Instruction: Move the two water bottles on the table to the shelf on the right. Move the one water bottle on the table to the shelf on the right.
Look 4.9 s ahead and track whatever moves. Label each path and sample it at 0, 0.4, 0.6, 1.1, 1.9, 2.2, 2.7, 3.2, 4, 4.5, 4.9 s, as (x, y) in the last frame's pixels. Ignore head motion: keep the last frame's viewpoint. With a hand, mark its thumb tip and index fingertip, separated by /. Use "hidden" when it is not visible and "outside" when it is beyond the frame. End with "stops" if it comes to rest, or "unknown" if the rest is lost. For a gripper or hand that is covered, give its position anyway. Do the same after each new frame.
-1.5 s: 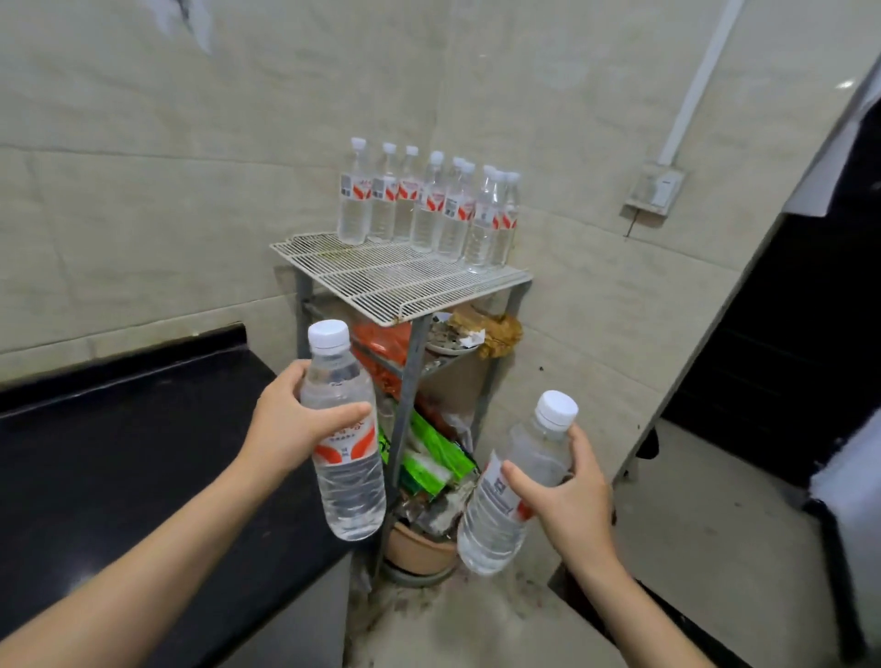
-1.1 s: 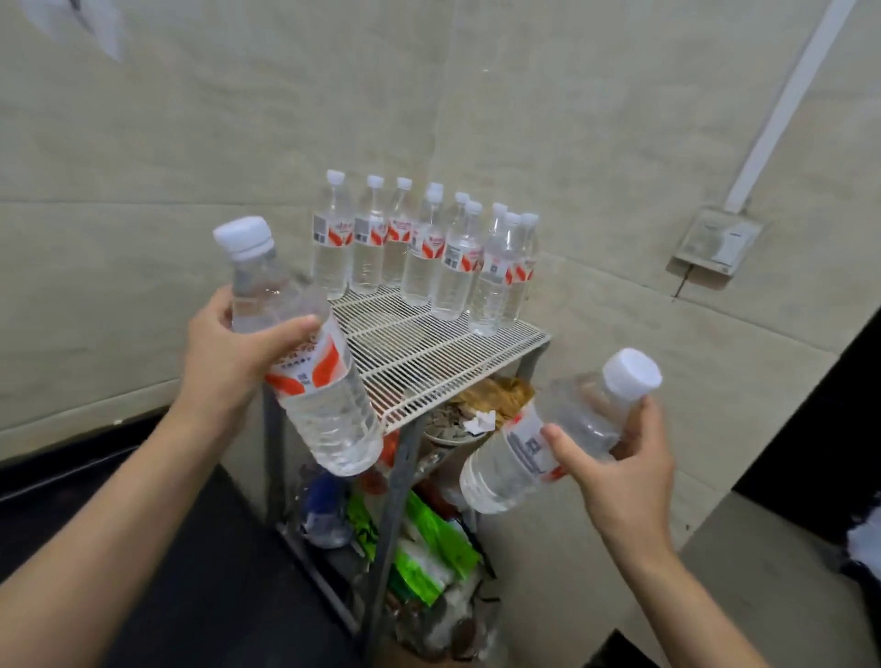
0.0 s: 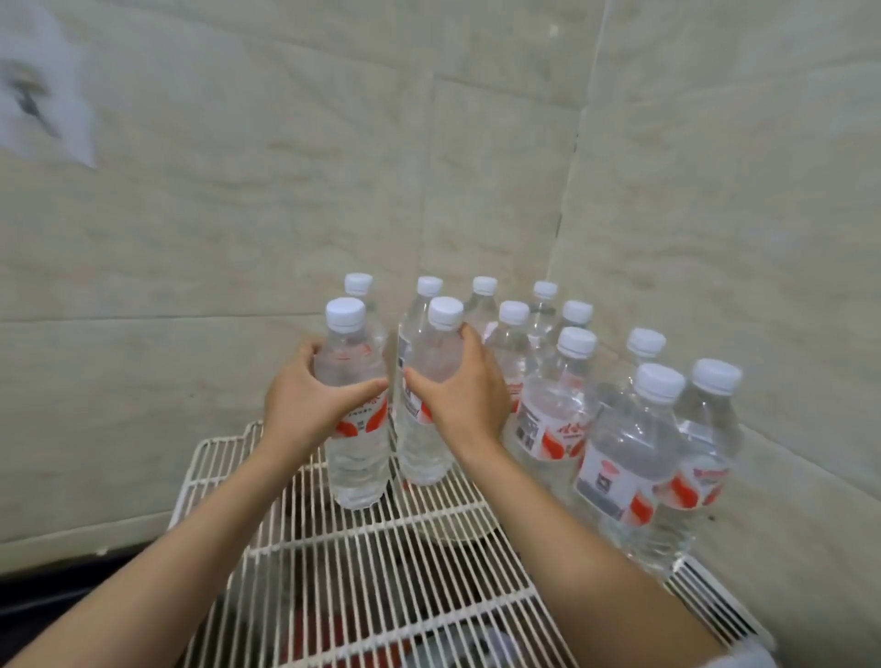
left hand: (395, 382)/(348, 351) (400, 385)/(359, 352) (392, 392)/(352, 352) (92, 529)/(31, 478) unknown
right hand: (402, 361)/(459, 315) (399, 357)/(456, 313) (410, 369)/(461, 319) (193, 493)/(222, 414) unknown

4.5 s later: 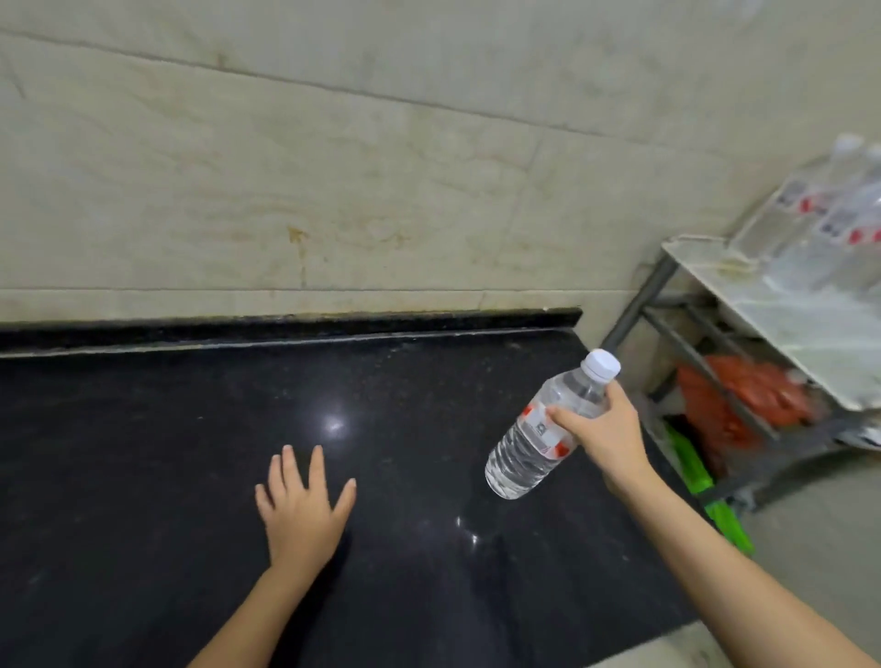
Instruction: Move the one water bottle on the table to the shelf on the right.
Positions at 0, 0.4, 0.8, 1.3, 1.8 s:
clear water bottle with red and white label: (548, 427) outside outside outside outside
left hand: (356, 480)/(318, 473) (621, 470)/(585, 427) outside/(864, 374) outside outside/(880, 324)
right hand: (545, 414)/(568, 384) outside outside outside outside

